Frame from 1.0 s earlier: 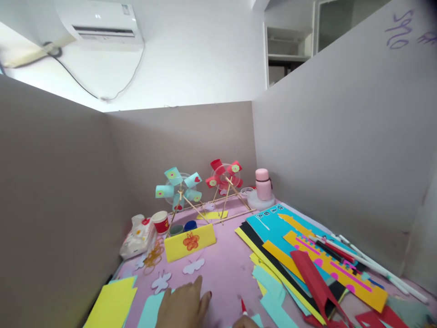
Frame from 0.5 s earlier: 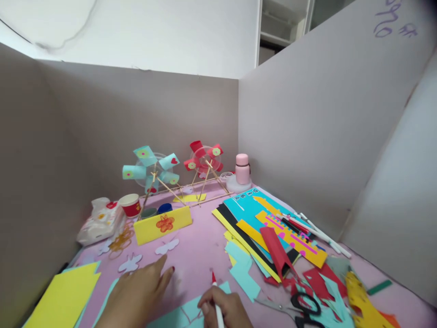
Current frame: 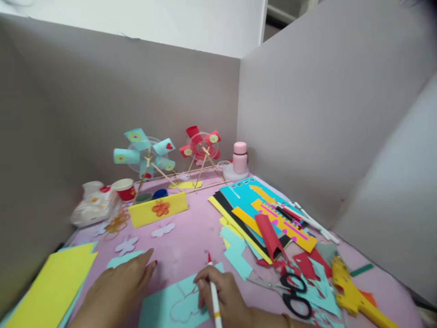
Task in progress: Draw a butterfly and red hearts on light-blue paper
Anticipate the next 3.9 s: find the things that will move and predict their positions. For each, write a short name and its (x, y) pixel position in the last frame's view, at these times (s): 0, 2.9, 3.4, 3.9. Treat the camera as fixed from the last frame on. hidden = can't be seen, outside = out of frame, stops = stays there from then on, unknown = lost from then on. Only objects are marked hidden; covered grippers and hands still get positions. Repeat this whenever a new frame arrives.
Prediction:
light-blue paper sheet with butterfly outline: (179, 302) hidden hidden outside
white marker with red tip: (214, 295) hidden hidden (254, 299)

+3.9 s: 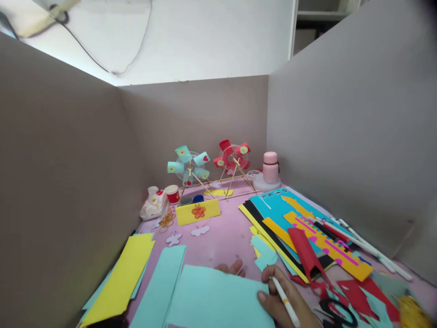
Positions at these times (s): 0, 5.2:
light-blue paper sheet with butterfly outline: (218, 300) (228, 296)
white marker with red tip: (285, 302) (258, 269)
red paper strip: (305, 251) outside

